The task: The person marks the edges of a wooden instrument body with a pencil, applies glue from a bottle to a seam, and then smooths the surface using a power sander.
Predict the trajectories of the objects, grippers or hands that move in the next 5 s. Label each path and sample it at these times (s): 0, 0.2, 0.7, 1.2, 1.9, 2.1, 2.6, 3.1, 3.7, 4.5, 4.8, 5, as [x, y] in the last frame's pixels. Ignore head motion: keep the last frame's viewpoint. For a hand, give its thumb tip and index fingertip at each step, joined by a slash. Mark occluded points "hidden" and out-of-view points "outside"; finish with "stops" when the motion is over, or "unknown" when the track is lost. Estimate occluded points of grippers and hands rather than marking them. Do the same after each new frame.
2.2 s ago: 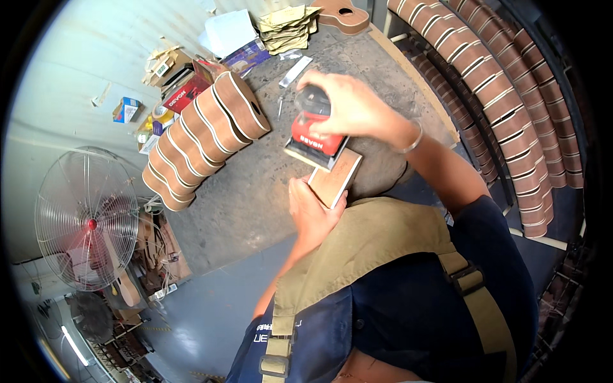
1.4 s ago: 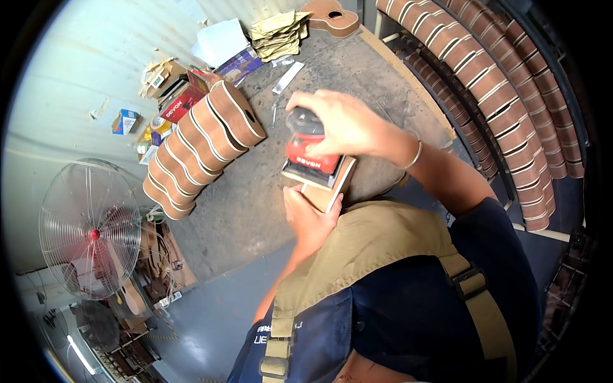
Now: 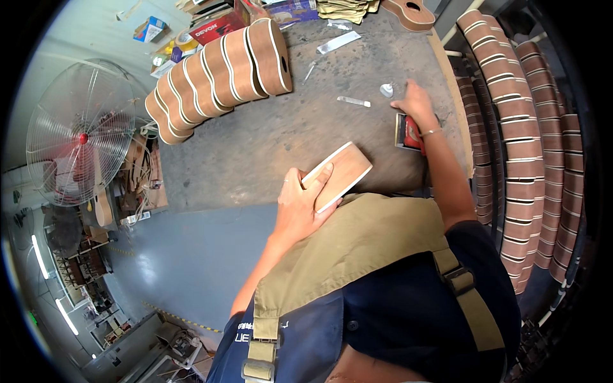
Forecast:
red and black power sander: [411, 132] [399, 121] stops
small white glue bottle: [387, 90] [387, 90] [369, 111] [361, 176] [352, 181] [349, 182] [355, 189] [360, 192] [358, 190] [354, 211] [369, 176] [397, 98]
left hand: [337, 202]/[328, 166] [338, 202]/[330, 164] [334, 197]/[307, 172] [336, 198]/[312, 172] [338, 199]/[313, 173] [338, 200]/[311, 174] [335, 201]/[312, 172] [335, 202]/[309, 175] stops
right hand: [393, 104]/[408, 86] [382, 93]/[395, 84] [363, 117]/[361, 98] [365, 179]/[365, 166] [360, 179]/[358, 169] [359, 181]/[357, 170] [363, 186]/[361, 174] [367, 189]/[368, 177] [364, 184]/[365, 175] [363, 198]/[365, 188] [381, 169]/[386, 160] [401, 103]/[403, 87]

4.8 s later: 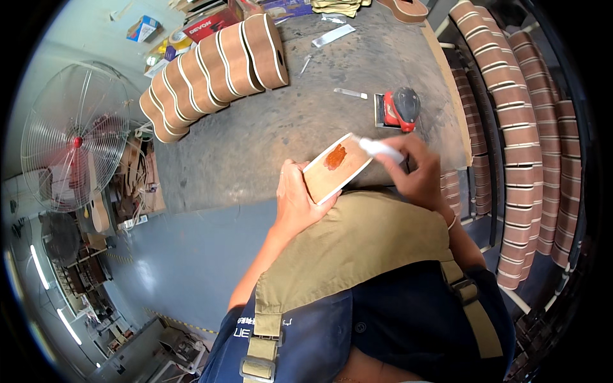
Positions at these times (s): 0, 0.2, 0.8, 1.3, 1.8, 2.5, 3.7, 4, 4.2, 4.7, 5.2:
red and black power sander: [397, 109] [397, 109] [397, 109] [392, 106] [375, 105] [352, 101] [354, 94] [339, 100] [330, 107] [347, 96] [388, 96]
wooden ukulele body with white binding: [337, 168] [335, 170] [337, 166] [341, 158] [346, 150] [344, 152] [343, 150] [342, 150] [343, 153] [341, 152] [337, 157]
small white glue bottle: [380, 149] [396, 83] [388, 55] stops
left hand: [335, 193]/[308, 168] [335, 194]/[307, 170] [339, 190]/[311, 168] [344, 182]/[316, 161] [348, 169]/[320, 149] [349, 170]/[318, 151] unknown
right hand: [382, 155]/[386, 146] [397, 91]/[399, 76] [391, 61]/[397, 48] [387, 106]/[403, 84] [379, 86]/[388, 52] [348, 89]/[352, 50] [352, 88]/[355, 51] [337, 95]/[336, 52] [328, 103]/[328, 60] [341, 93]/[340, 51] [383, 92]/[387, 58]

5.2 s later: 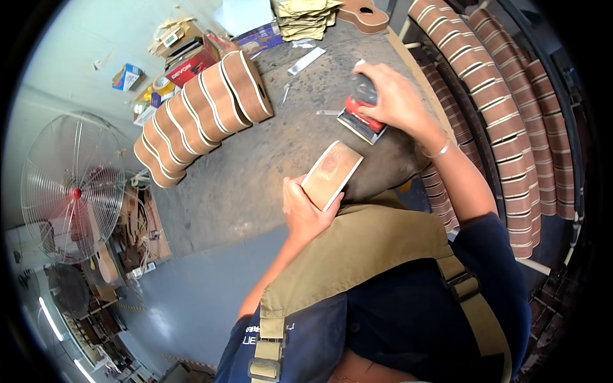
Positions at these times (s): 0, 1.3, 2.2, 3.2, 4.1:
red and black power sander: [365, 108] [337, 165] [338, 157] [328, 159] [326, 164]
wooden ukulele body with white binding: [331, 174] [308, 169] [304, 176] [304, 173] hidden
left hand: [339, 195]/[307, 180] [318, 188]/[293, 158] [313, 196]/[287, 163] [319, 188]/[294, 157] [321, 180]/[297, 151]
right hand: [361, 105]/[359, 73] [358, 170]/[323, 153] [354, 162]/[325, 139] [338, 166]/[308, 139] [330, 170]/[302, 142]

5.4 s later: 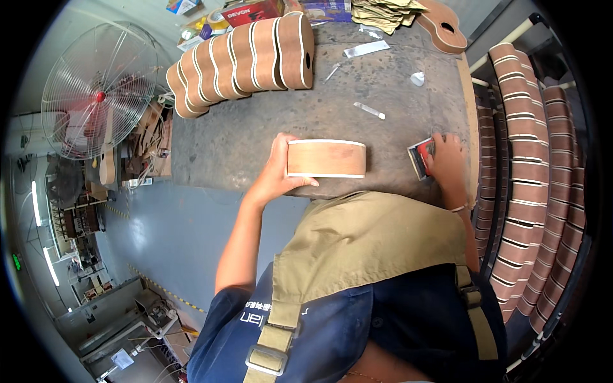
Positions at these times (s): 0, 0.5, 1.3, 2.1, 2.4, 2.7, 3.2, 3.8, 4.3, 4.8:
red and black power sander: [426, 158] [434, 141] stops
wooden ukulele body with white binding: [327, 159] [317, 166] [299, 199] [334, 191] [333, 188] [326, 185] stops
thin metal scraper blade: [370, 110] [361, 114] hidden [346, 161] [359, 149] [350, 149] [349, 144] [332, 149] [327, 166] [323, 176]
left hand: [318, 186]/[299, 142] [314, 193]/[283, 166] [303, 218]/[284, 181] [329, 191]/[325, 166] [324, 162]/[332, 155] [315, 214]/[317, 216] [316, 204]/[329, 200] [325, 157]/[327, 156] [313, 180]/[316, 179] [312, 185]/[312, 186]
right hand: [430, 154]/[433, 135] [366, 118]/[371, 110] [353, 139]/[358, 137] [357, 162]/[358, 162] [366, 158]/[368, 159] [359, 158]/[359, 158] [361, 154]/[359, 152] [345, 159]/[342, 158] [351, 185]/[341, 176] [346, 193]/[337, 186]

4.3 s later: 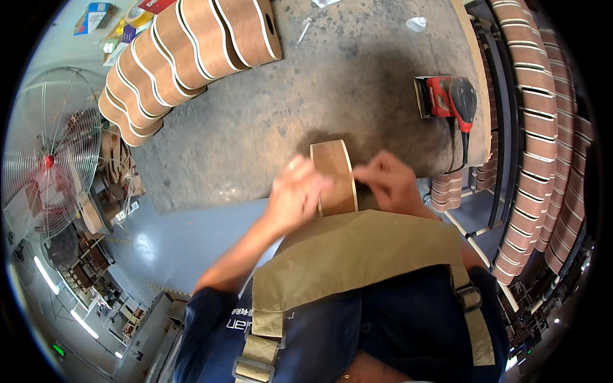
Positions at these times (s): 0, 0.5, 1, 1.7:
thin metal scraper blade: [342, 177] [340, 190] [340, 168] [318, 127]
left hand: [320, 181]/[323, 180] [321, 189]/[322, 191] [317, 172]/[320, 173] [301, 132]/[304, 134]
right hand: [367, 177]/[353, 169] [364, 189]/[352, 184] [360, 173]/[352, 164] [328, 123]/[325, 120]

